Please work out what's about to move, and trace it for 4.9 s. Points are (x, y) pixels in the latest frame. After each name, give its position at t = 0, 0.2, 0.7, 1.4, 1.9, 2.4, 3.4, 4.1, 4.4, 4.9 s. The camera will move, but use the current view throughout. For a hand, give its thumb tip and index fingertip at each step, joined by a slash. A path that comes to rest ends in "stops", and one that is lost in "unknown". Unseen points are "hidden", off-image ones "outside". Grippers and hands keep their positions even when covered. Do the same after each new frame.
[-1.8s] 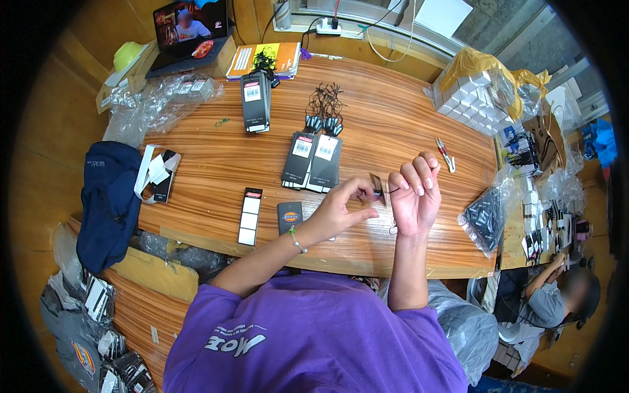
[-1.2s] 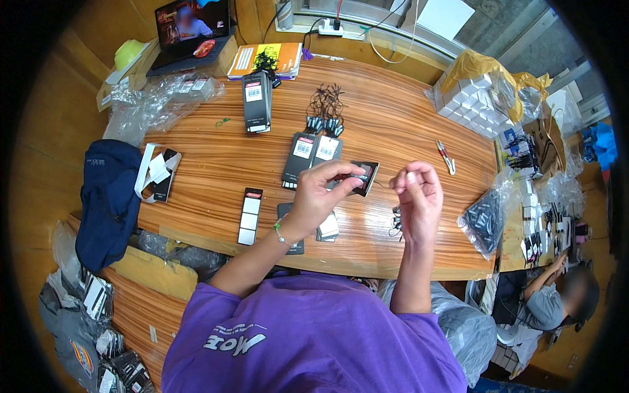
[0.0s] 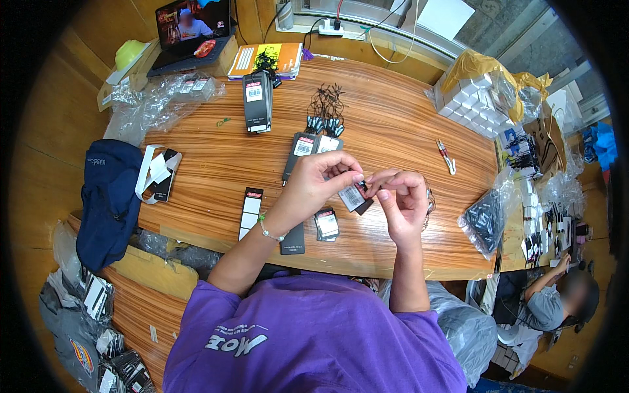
black hang tag set with barcode label: (356, 198) (355, 199) (353, 210) (351, 203) (345, 206) (341, 205) (359, 193) (324, 184) (300, 159) (300, 161)
black string with plastic seal: (363, 185) (361, 185) (363, 193) (363, 190) (359, 191) (358, 191) (379, 152) (365, 140) (333, 100) (318, 114)
left hand: (357, 177)/(358, 173) (358, 177)/(359, 174) (361, 186)/(363, 181) (359, 182)/(360, 177) (358, 181)/(359, 181) (357, 179)/(358, 180) (362, 189)/(353, 158) (326, 169)/(333, 149) (302, 144)/(307, 129) (299, 146)/(298, 128)
right hand: (377, 192)/(390, 182) (371, 194)/(380, 186) (368, 196)/(377, 183) (368, 197)/(378, 184) (363, 198)/(373, 186) (361, 196)/(367, 188) (390, 161)/(375, 178) (402, 106)/(390, 117) (363, 55)/(355, 65) (335, 63)/(331, 74)

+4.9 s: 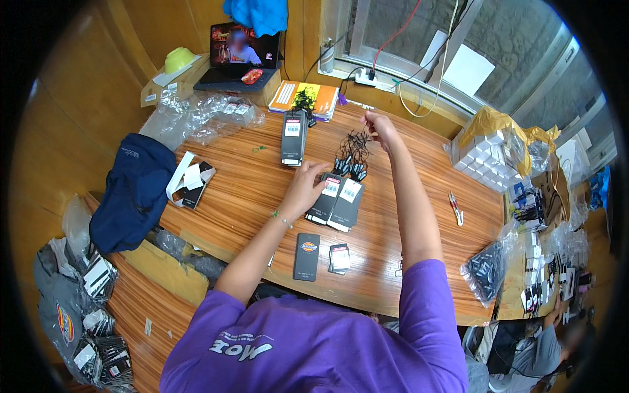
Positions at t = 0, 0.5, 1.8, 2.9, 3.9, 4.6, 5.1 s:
black hang tag set with barcode label: (307, 256) (307, 256) (321, 248) (330, 252) (364, 229) (365, 223) (365, 223)
black string with plastic seal: hidden hidden hidden (440, 243) (384, 238) (374, 232) (373, 232)
left hand: (326, 183)/(328, 167) (310, 252)/(309, 225) (318, 250)/(320, 232) (318, 248)/(323, 236) (361, 227)/(363, 217) (364, 231)/(371, 223) (367, 231)/(370, 222)
right hand: (368, 112)/(363, 122) (375, 136)/(375, 137) (411, 260)/(391, 261) (448, 233)/(447, 233) (380, 233)/(384, 229) (377, 232)/(382, 228) (377, 229)/(385, 224)

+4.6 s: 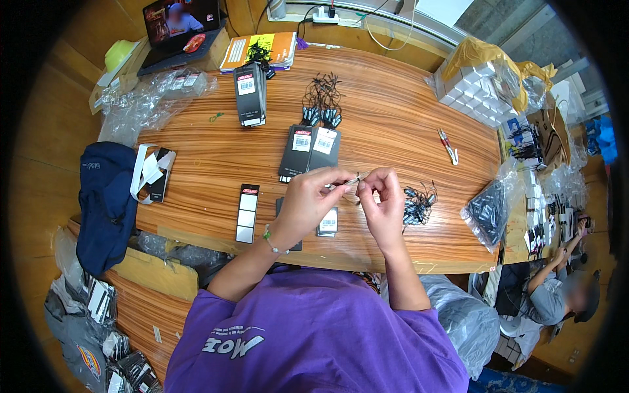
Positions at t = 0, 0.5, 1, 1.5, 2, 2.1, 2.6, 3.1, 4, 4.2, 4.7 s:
black hang tag set with barcode label: (342, 185) (343, 183) (344, 181) (342, 184) (348, 182) (350, 183) (327, 158) (351, 185) (340, 205) (342, 203) (347, 202)
black string with plastic seal: (359, 187) (356, 187) (354, 188) (350, 193) (350, 197) (350, 197) (353, 189) (354, 181) (345, 192) (345, 188) (344, 185)
left hand: (346, 188)/(352, 176) (349, 188)/(351, 175) (343, 186)/(350, 173) (340, 189)/(345, 179) (340, 196)/(342, 189) (340, 198)/(344, 191) (332, 191)/(346, 184) (339, 189)/(347, 182) (345, 198)/(342, 190) (350, 199)/(345, 186) (340, 185)/(335, 183)
right hand: (362, 186)/(366, 181) (361, 183)/(369, 176) (359, 181)/(368, 174) (357, 185)/(368, 180) (356, 189)/(367, 185) (358, 191)/(370, 184) (358, 186)/(356, 169) (355, 189)/(360, 179) (425, 167)/(418, 163) (421, 170)/(414, 167) (360, 192)/(369, 180)

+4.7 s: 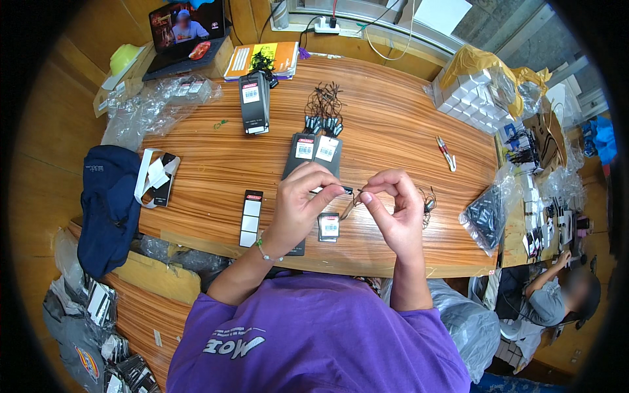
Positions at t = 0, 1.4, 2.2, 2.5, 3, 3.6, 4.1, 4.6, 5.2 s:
black hang tag set with barcode label: (350, 206) (332, 223) (356, 204) (379, 192) (362, 229) (373, 174) (376, 182) (375, 185) (378, 195)
black string with plastic seal: (347, 191) (347, 208) (366, 185) (365, 196) (365, 210) hidden hidden (363, 211) (365, 205)
left hand: (343, 190)/(338, 188) (342, 200)/(342, 207) (366, 179)/(354, 183) (389, 177)/(375, 171) (363, 227)/(354, 221) (375, 182)/(366, 177) (363, 218)/(353, 212) (360, 222)/(352, 218) (368, 202)/(354, 205)
right hand: (362, 197)/(370, 185) (351, 209)/(356, 203) (390, 188)/(389, 189) (407, 213)/(405, 214) (372, 241)/(379, 233) (373, 181)/(382, 164) (373, 210)/(366, 202) (387, 204)/(387, 196) (390, 201)/(387, 197)

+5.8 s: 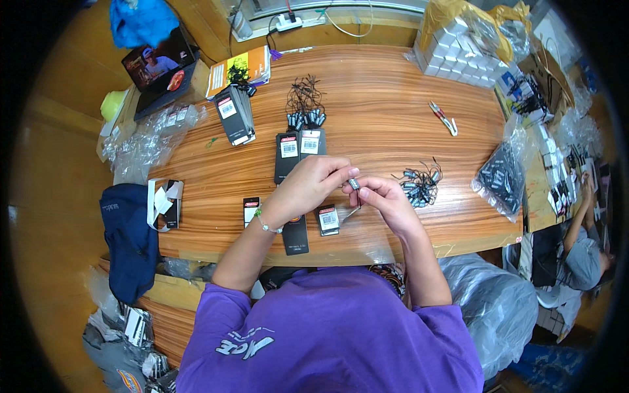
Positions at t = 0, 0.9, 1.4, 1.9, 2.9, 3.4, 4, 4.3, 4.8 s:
black hang tag set with barcode label: (351, 210) (346, 192) (330, 203) (297, 181) (271, 171) (272, 174) (293, 158) stops
black string with plastic seal: (354, 184) (366, 152) (364, 153) (321, 128) (299, 104) (298, 108) (300, 116) (301, 118) hidden
left hand: (356, 169)/(348, 183) (364, 206)/(339, 183) (341, 191)/(338, 173) (302, 160)/(300, 146) (268, 144)/(290, 138) (270, 147)/(285, 141) (289, 146)/(282, 128) (275, 171)/(269, 155) (295, 231)/(284, 205)
right hand: (358, 191)/(346, 191) (375, 160)/(359, 164) (380, 136)/(365, 139) (372, 69)/(357, 74) (335, 29)/(318, 34) (336, 32)/(319, 37) (302, 56)/(295, 63) (296, 69)/(292, 74) (312, 152)/(308, 144)

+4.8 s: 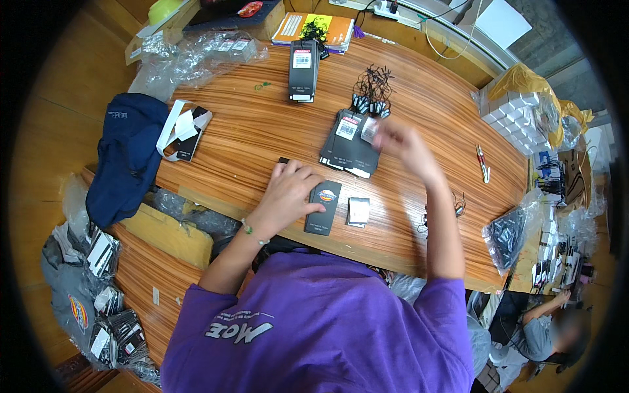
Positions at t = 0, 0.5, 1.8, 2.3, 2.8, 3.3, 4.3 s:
black hang tag set with barcode label: (322, 207) (324, 206) (357, 211) (355, 213) (356, 216) (401, 211) (380, 207)
black string with plastic seal: hidden hidden (441, 203) (448, 198) (449, 196) (434, 200) (401, 189)
left hand: (322, 210)/(321, 180) (326, 210)/(326, 177) (349, 203)/(355, 188) (347, 205)/(355, 191) (350, 207)/(356, 191) (397, 209)/(404, 201) (375, 203)/(383, 198)
right hand: (374, 142)/(370, 132) (363, 214)/(366, 196) (441, 200)/(445, 195) (456, 194)/(458, 193) (448, 195)/(451, 196) (432, 203)/(438, 194) (457, 201)/(445, 184)

